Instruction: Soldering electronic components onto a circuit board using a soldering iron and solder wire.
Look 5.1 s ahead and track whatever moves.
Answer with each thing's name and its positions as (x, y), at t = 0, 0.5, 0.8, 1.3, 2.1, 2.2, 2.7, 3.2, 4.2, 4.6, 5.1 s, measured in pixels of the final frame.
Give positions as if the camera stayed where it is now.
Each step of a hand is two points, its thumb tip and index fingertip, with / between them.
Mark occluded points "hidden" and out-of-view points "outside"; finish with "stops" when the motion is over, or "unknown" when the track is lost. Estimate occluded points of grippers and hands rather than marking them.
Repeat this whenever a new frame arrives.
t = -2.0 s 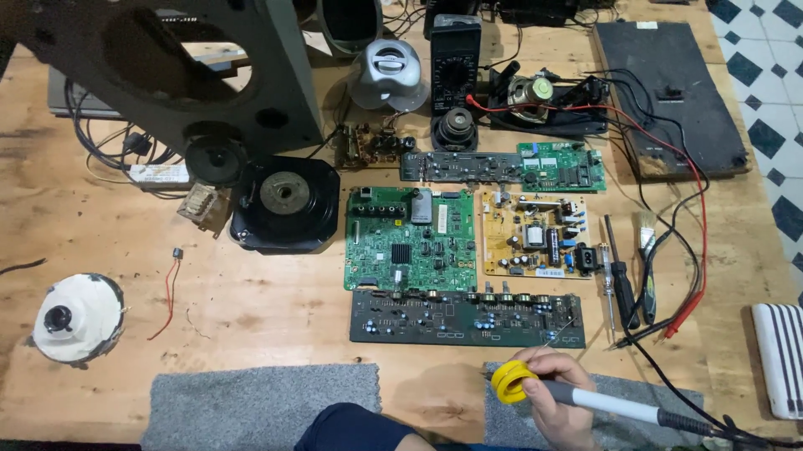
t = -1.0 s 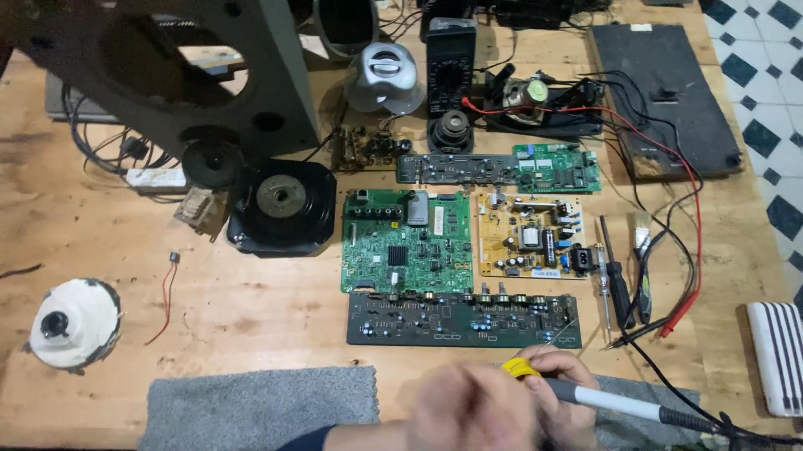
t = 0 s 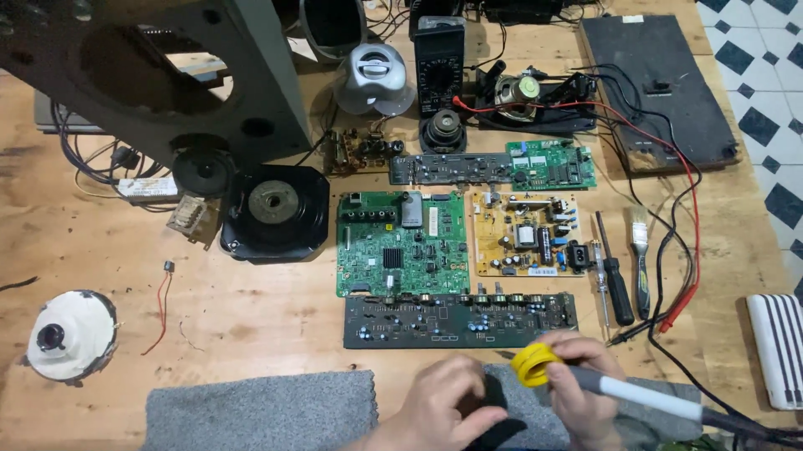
white and grey soldering iron: (625, 391) (579, 374) (554, 298) (519, 295) (512, 298) (510, 299) (507, 300) (508, 300) (518, 298) stops
yellow solder wire spool: (534, 365) (435, 340) (373, 288) (348, 296) (356, 296) (359, 296) (360, 292) (361, 292) (369, 296) (369, 296) (376, 299)
left hand: (506, 419)/(481, 396) (430, 340)/(437, 330) (377, 284)/(387, 271) (370, 293)/(372, 285) (377, 295)/(380, 290) (380, 294)/(382, 290) (380, 291)/(382, 287) (381, 292)/(383, 287) (391, 295)/(391, 293) (391, 295)/(392, 292) (397, 295)/(398, 294)
right hand: (551, 364)/(553, 355) (530, 362)/(498, 342) (492, 280)/(486, 283) (458, 278)/(466, 281) (454, 277)/(459, 288) (453, 277)/(458, 288) (452, 279)/(457, 289) (453, 280)/(458, 290) (462, 278)/(466, 291) stops

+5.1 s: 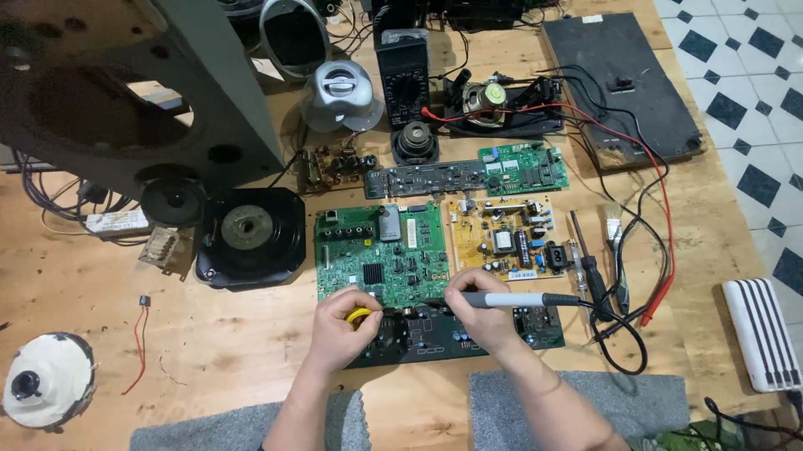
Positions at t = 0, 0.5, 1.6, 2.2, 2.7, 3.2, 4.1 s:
white and grey soldering iron: (501, 299) (500, 300) (497, 304) (499, 306) (491, 311) (491, 312) (470, 322)
left hand: (380, 310)/(381, 309) (375, 309)/(376, 305) (371, 303)/(371, 301) (374, 301)/(374, 301) (373, 303)/(373, 308) (374, 303)/(374, 307) (366, 294)/(367, 299)
right hand: (444, 285)/(450, 298) (444, 284)/(449, 297) (440, 284)/(446, 290) (442, 283)/(447, 287) (437, 291)/(442, 293) (437, 292)/(442, 293) (423, 301)/(426, 289)

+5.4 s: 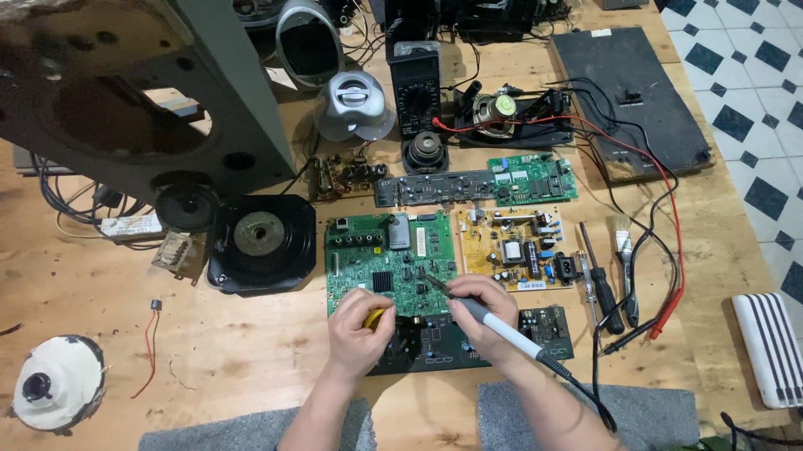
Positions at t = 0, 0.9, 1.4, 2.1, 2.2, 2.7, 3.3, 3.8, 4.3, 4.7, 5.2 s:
white and grey soldering iron: (494, 324) (506, 318) (505, 317) (520, 313) (520, 313) (520, 318) (510, 316) (509, 317) (505, 319) (509, 316) (511, 315)
yellow solder wire spool: (374, 317) (384, 316) (390, 315) (386, 322) (387, 322) (378, 328) (379, 328) (371, 326) stops
left hand: (390, 305)/(391, 311) (401, 303)/(401, 308) (407, 303)/(407, 305) (403, 311)/(404, 318) (404, 311)/(404, 318) (397, 318)/(395, 327) (396, 319)/(395, 327) (389, 318)/(389, 325) (385, 321)/(386, 327) stops
right hand: (449, 300)/(451, 295) (462, 291)/(465, 287) (462, 290)/(464, 287) (479, 287)/(474, 291) (478, 287)/(473, 290) (474, 294)/(470, 304) (462, 295)/(462, 303) stops

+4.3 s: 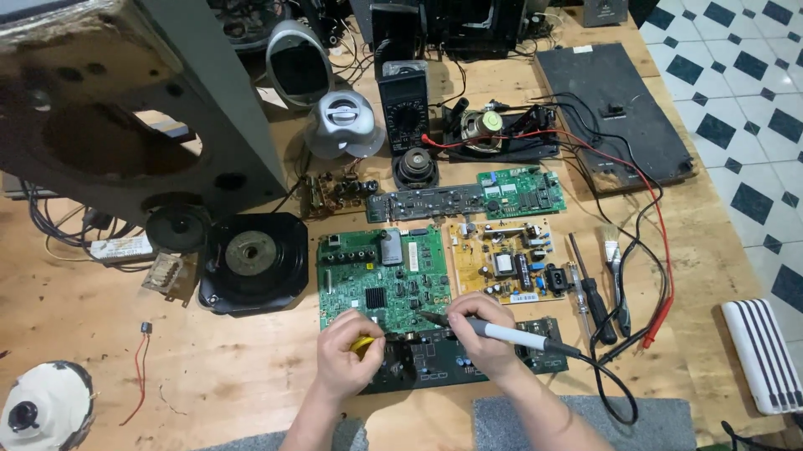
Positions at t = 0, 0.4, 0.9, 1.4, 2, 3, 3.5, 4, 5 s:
white and grey soldering iron: (498, 332) (502, 330) (504, 328) (506, 329) (504, 331) (504, 333) (505, 335) (510, 336) (517, 341)
yellow solder wire spool: (363, 343) (366, 346) (364, 347) (365, 348) (364, 348) (357, 347) (398, 358) (401, 364) (369, 361)
left hand: (379, 337)/(379, 344) (384, 339)/(381, 346) (383, 341)/(382, 347) (384, 342)/(382, 349) (383, 344)/(380, 349) (376, 341)/(376, 346) (393, 345)/(395, 336) (401, 344)/(405, 341) (371, 340)/(375, 338)
right hand: (451, 314)/(450, 319) (454, 312)/(455, 321) (456, 313)/(455, 322) (457, 314)/(456, 323) (454, 315)/(455, 325) (454, 317)/(454, 325) (447, 337)/(440, 315) (447, 337)/(446, 332) (458, 332)/(457, 333)

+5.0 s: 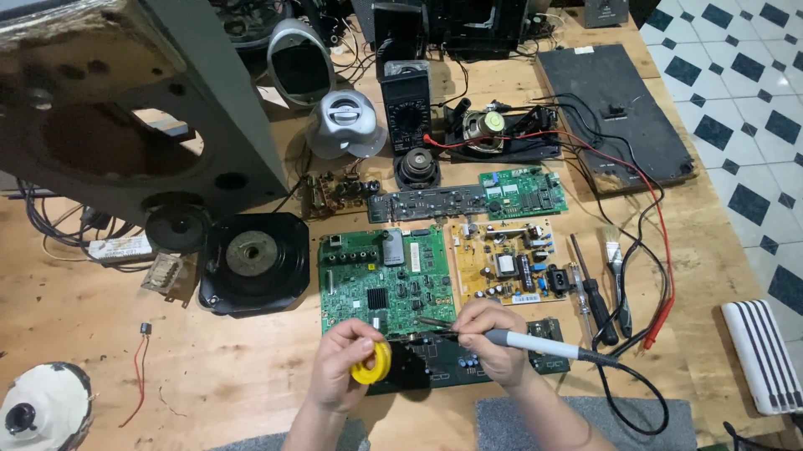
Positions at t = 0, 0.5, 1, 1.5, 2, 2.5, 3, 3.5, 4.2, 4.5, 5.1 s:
white and grey soldering iron: (521, 342) (500, 327) (478, 339) (481, 338) (481, 338) (485, 335) stops
yellow solder wire spool: (371, 362) (330, 345) (330, 343) (335, 342) (335, 342) (338, 345) (336, 347) (336, 348) (341, 348) stops
left hand: (373, 341)/(378, 340) (352, 344)/(350, 345) (352, 340)/(349, 345) (356, 339)/(353, 345) (357, 339)/(354, 345) (357, 343)/(355, 349) (356, 346)/(354, 351) (356, 347)/(353, 352) (360, 347)/(357, 352) (362, 346)/(359, 352) (366, 345)/(363, 351)
right hand: (461, 333)/(460, 334) (441, 328)/(448, 322) (428, 334)/(431, 322) (431, 330)/(433, 322) (430, 331)/(433, 322) (435, 331)/(437, 326) (434, 333)/(435, 326) (433, 333)/(434, 326) (439, 327)/(440, 325) stops

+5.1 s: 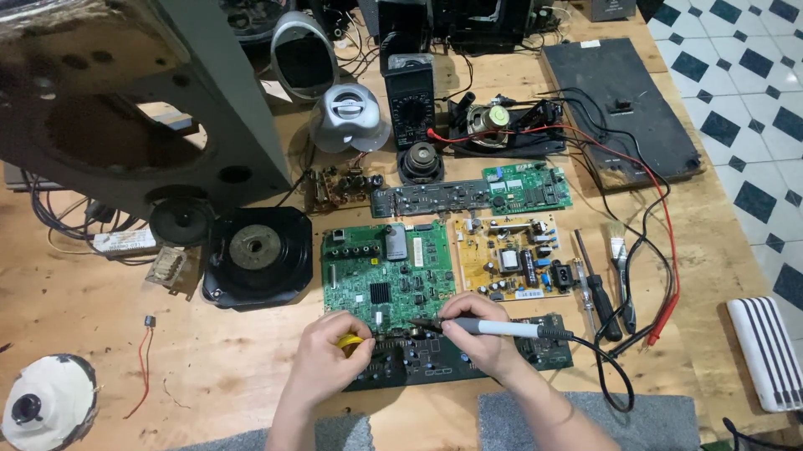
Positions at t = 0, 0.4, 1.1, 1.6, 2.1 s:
white and grey soldering iron: (493, 327) (509, 317) (503, 319) (502, 317) (511, 306)
right hand: (443, 322)/(446, 321) (458, 314)/(458, 313) (453, 315)/(454, 316) (453, 315)/(455, 317) (467, 306)/(463, 306)

